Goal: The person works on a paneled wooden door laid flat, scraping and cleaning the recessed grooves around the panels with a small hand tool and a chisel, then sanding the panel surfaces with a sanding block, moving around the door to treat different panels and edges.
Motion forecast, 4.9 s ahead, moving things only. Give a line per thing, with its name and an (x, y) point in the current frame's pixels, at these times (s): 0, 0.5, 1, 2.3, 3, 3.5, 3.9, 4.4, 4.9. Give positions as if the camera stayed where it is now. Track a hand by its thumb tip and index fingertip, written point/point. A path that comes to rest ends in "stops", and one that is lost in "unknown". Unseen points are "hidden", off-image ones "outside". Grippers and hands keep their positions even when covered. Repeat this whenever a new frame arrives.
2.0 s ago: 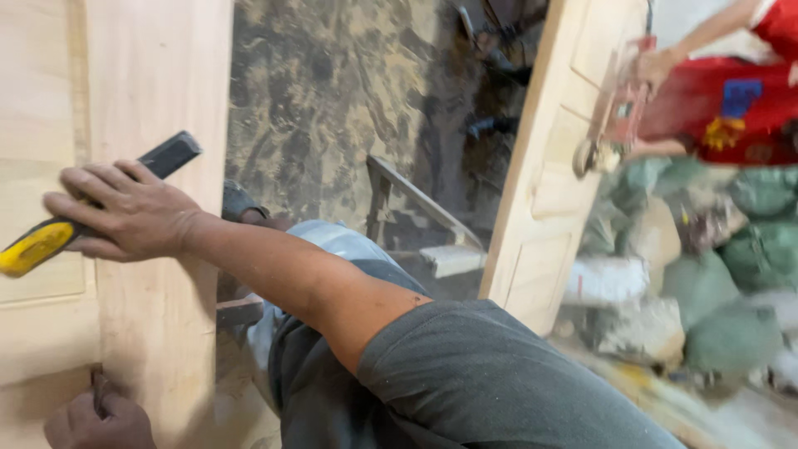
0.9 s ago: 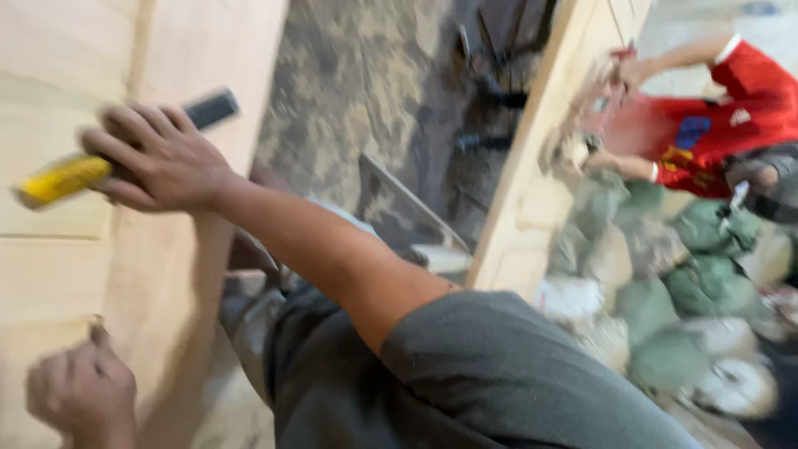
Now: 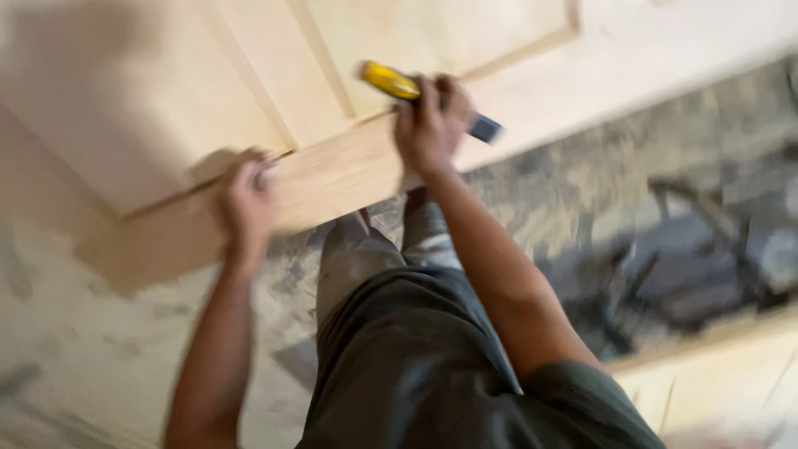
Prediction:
chisel with yellow and black handle: (430, 102) outside outside stops
small folded piece of brown sandpaper: (263, 172) (336, 152) (329, 75) (397, 148) (486, 64) (440, 84) (406, 99) (367, 117) (349, 122)
left hand: (270, 173)/(269, 165) (337, 147)/(336, 156) (334, 80)/(320, 69) (389, 156)/(362, 148) (256, 151)/(236, 158) unknown
right hand: (405, 103)/(420, 74) (497, 2)/outside (388, 101)/(387, 65) outside (499, 64)/(494, 64) (409, 104)/(384, 93) (391, 99)/(378, 93) (372, 120)/(367, 117) (364, 124)/(362, 127)

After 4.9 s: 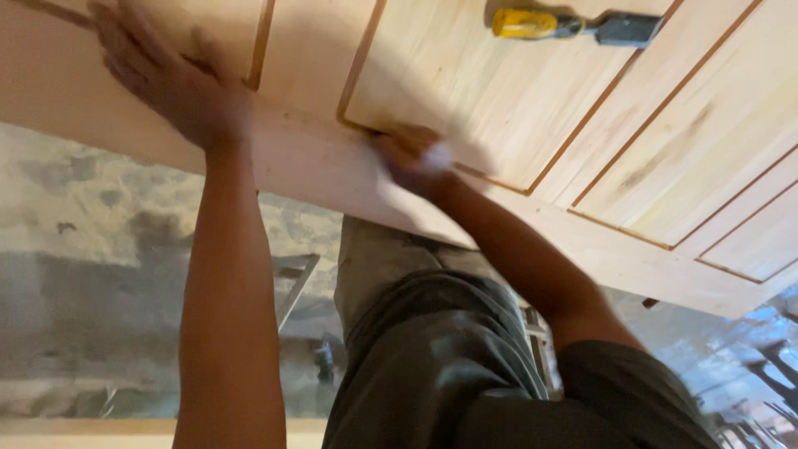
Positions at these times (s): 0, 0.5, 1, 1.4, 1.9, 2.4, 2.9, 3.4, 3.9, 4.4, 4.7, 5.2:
small folded piece of brown sandpaper: (384, 135) (416, 151) hidden hidden hidden (579, 164) (579, 185) (584, 215) (648, 239) (658, 237) (635, 226) (648, 231)
left hand: (191, 40)/(117, 11) (192, 39)/(118, 1) (186, 32)/(172, 40) (181, 41)/(134, 13) (165, 28)/outside (179, 9)/outside (535, 167)/(557, 127) (536, 171)/(552, 139) (539, 169)/(539, 133) (535, 168)/(545, 133) (532, 166)/(546, 130) (532, 170)/(553, 133)
right hand: (394, 147)/(393, 149) (440, 165)/(434, 159) (393, 151)/(392, 151) (460, 167)/(455, 161) (455, 168)/(450, 160) (568, 169)/(579, 167) (574, 193)/(581, 189) (578, 225)/(585, 215) (639, 230)/(641, 230) (651, 229)/(656, 227) (640, 228)/(639, 222) (650, 227)/(651, 229)

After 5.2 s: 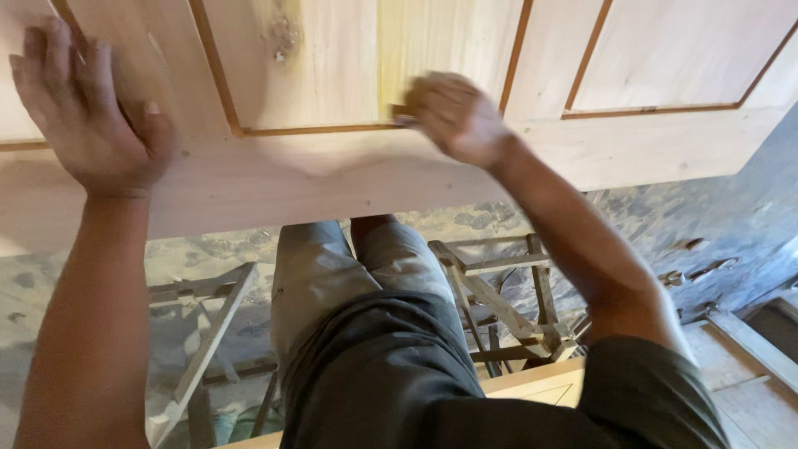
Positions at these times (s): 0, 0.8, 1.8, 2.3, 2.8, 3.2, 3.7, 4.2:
small folded piece of brown sandpaper: (407, 118) (390, 121) (258, 130) (322, 130) (256, 134) (320, 124) (384, 118) (369, 102)
left hand: (143, 107)/(97, 40) (162, 99)/(121, 35) (159, 105)/(124, 46) (148, 108)/(114, 51) (167, 95)/(116, 35) (314, 133)/(311, 117) (376, 120)/(356, 118) (380, 104)/(348, 100)
right hand: (403, 111)/(410, 113) (397, 112)/(405, 123) (299, 133)/(293, 126) (351, 130)/(352, 126) (260, 124)/(246, 104) (411, 142)/(455, 110) (443, 142)/(482, 127) (452, 141)/(487, 128)

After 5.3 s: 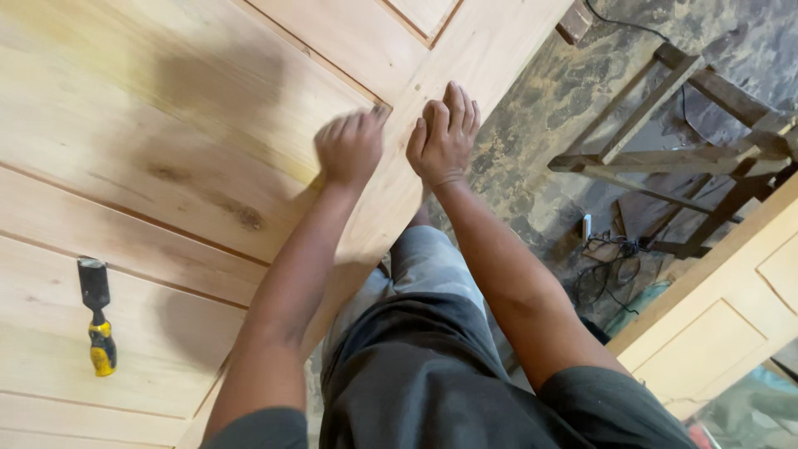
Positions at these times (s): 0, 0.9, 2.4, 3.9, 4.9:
small folded piece of brown sandpaper: (378, 112) (347, 176) (323, 208) (342, 170) (372, 112)
left hand: (378, 115)/(362, 137) (357, 171)/(347, 188) (340, 191)/(326, 207) (354, 153)/(340, 172) (372, 107)/(358, 122)
right hand: (421, 117)/(432, 100) (420, 112)/(433, 96) (419, 115)/(431, 96) (420, 117)/(434, 98) (427, 104)/(438, 84)

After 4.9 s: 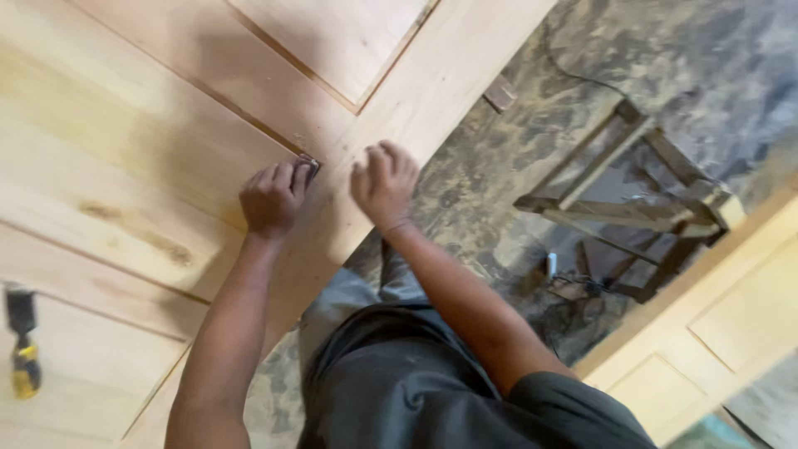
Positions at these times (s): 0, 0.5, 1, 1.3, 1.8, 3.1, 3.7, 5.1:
small folded piece of brown sandpaper: (307, 166) (374, 76) (402, 52) outside outside (402, 50) outside outside
left hand: (307, 162)/(294, 174) (376, 73)/(359, 92) (410, 45)/(398, 53) outside outside (408, 52)/(397, 67) (433, 6)/(425, 25) outside
right hand: (358, 163)/(368, 146) outside outside outside (484, 1)/outside (487, 1)/outside outside outside

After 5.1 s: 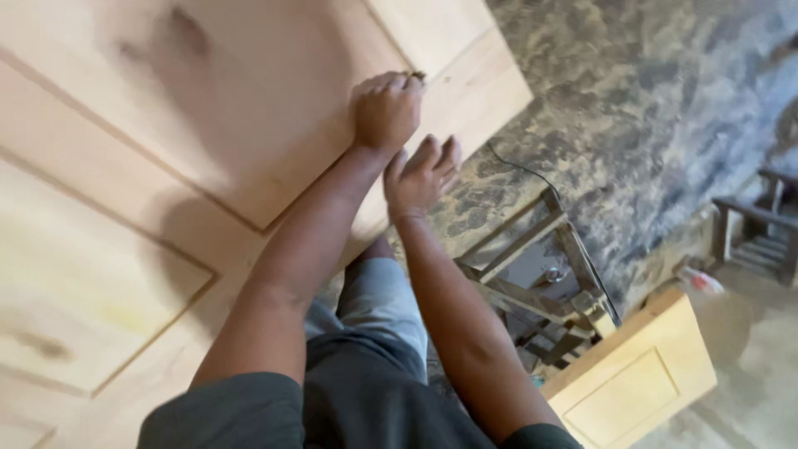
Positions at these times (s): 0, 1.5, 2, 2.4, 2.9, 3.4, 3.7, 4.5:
small folded piece of brown sandpaper: (415, 79) (286, 190) (293, 183) (306, 174) (188, 137) (62, 80) outside outside
left hand: (424, 70)/(414, 81) (213, 247)/(168, 250) (223, 244)/(182, 246) (232, 242)/(190, 245) (183, 220)/(136, 220) (11, 90)/outside (19, 93)/outside (29, 96)/outside
right hand: (402, 143)/(435, 126) (297, 188)/(284, 192) (299, 186)/(288, 186) (316, 166)/(305, 164) (200, 144)/(199, 133) (63, 76)/(61, 74) outside outside

